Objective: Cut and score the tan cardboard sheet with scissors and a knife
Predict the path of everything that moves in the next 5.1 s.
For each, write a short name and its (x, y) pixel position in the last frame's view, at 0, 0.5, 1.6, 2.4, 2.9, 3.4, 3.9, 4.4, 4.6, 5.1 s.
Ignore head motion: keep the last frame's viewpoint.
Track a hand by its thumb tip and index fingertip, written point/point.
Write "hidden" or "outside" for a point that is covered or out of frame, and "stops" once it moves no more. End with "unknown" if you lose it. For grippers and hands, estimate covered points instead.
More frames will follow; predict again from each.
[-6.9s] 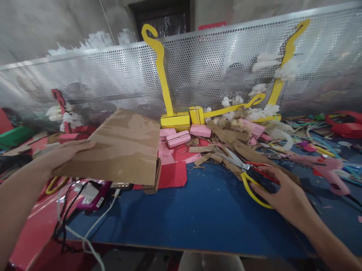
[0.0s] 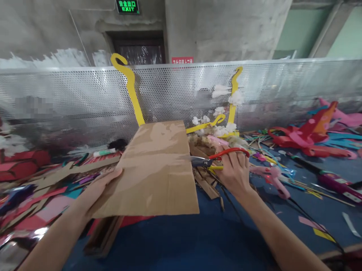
tan cardboard sheet: (155, 166) (152, 176) (154, 181) (153, 181) (155, 182) (154, 179) (155, 173) (138, 155) stops
red and yellow scissors: (214, 161) (213, 163) (213, 166) (214, 165) (212, 165) (211, 167) (216, 165) (214, 205) (213, 235) (202, 223)
left hand: (129, 169)/(129, 173) (125, 176)/(125, 178) (125, 181)/(123, 180) (128, 180)/(122, 184) (127, 180)/(122, 183) (127, 178)/(125, 180) (122, 177)/(125, 176) (111, 172)/(111, 170) (110, 172)/(110, 169) (111, 173)/(114, 171)
right hand: (215, 161)/(217, 145) (214, 162)/(217, 158) (218, 163)/(218, 144) (215, 163)/(218, 145) (213, 165)/(214, 151) (215, 166)/(213, 157) (223, 166)/(227, 159) unknown

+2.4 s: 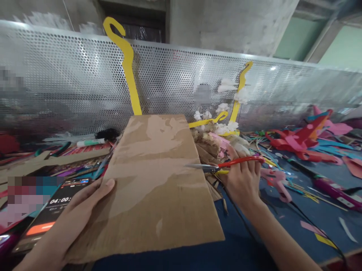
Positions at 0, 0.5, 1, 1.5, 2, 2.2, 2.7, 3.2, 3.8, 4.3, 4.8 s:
tan cardboard sheet: (153, 181) (154, 182) (153, 178) (155, 172) (135, 148) (133, 147) (136, 149) (134, 146) (131, 145) (134, 143) (129, 140)
red and yellow scissors: (222, 166) (218, 165) (215, 166) (222, 165) (225, 213) (228, 250) (212, 234) (211, 236) (213, 233) (219, 239) (214, 243)
left hand: (122, 179)/(114, 184) (120, 179)/(114, 182) (121, 177)/(117, 179) (114, 175)/(117, 173) (99, 168)/(99, 165) (98, 168)/(98, 164) (100, 170)/(103, 167) (97, 170)/(100, 166) (104, 176)/(104, 163) (101, 183)/(103, 164) (96, 182)/(95, 171)
right hand: (223, 163)/(229, 143) (219, 165)/(221, 150) (221, 166)/(218, 156) (230, 166)/(235, 159) unknown

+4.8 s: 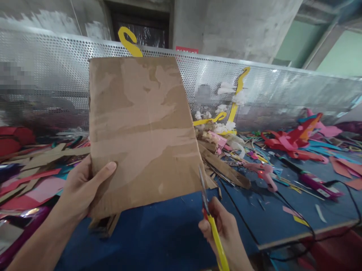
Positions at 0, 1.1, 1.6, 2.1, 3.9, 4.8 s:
tan cardboard sheet: (143, 133) (141, 140) (140, 137) hidden (111, 120) (142, 142)
red and yellow scissors: (209, 215) (207, 201) (206, 202) (208, 204) (238, 219) (192, 178)
left hand: (120, 163)/(115, 157) (126, 161)/(122, 152) (125, 161)/(121, 150) unknown
right hand: (199, 217)/(205, 218) (221, 210)/(210, 205) (210, 220)/(200, 199) (214, 229)/(205, 200) (239, 237)/(225, 218) (210, 166)/(209, 165)

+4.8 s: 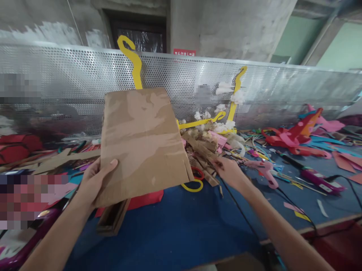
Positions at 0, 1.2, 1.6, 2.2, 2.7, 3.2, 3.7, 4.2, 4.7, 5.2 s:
tan cardboard sheet: (143, 145) hidden (179, 210) (175, 216) (176, 220) (175, 222) (174, 217) (179, 216) (186, 215) (186, 215)
slim metal craft knife: hidden (252, 216) outside outside outside outside (267, 259) (260, 263) (249, 251) (269, 248)
right hand: (210, 165)/(209, 165) (258, 221)/(252, 220) outside outside outside (256, 264)/outside (248, 258)/(242, 263) (248, 267)/(239, 270) (243, 257)/(235, 253) (260, 252)/(256, 256)

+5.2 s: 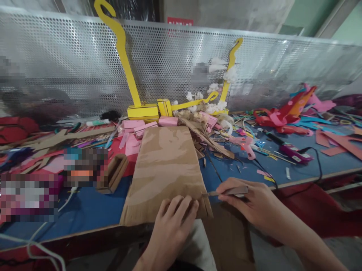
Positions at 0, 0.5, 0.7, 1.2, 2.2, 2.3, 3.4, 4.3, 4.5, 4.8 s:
slim metal craft knife: (227, 192) (274, 177) (242, 179) (222, 157) (228, 184) (226, 187) (219, 207) (209, 208) stops
left hand: (191, 215)/(198, 202) (195, 221)/(196, 202) (190, 200)/(194, 195) (210, 167)/(208, 169) (204, 164)/(199, 163) stops
right hand: (220, 194)/(218, 198) (258, 174)/(258, 179) (236, 175)/(235, 178) (213, 157)/(214, 166) (215, 178)/(211, 178) (212, 181)/(208, 179) (210, 195)/(205, 192) (207, 202)/(198, 196) stops

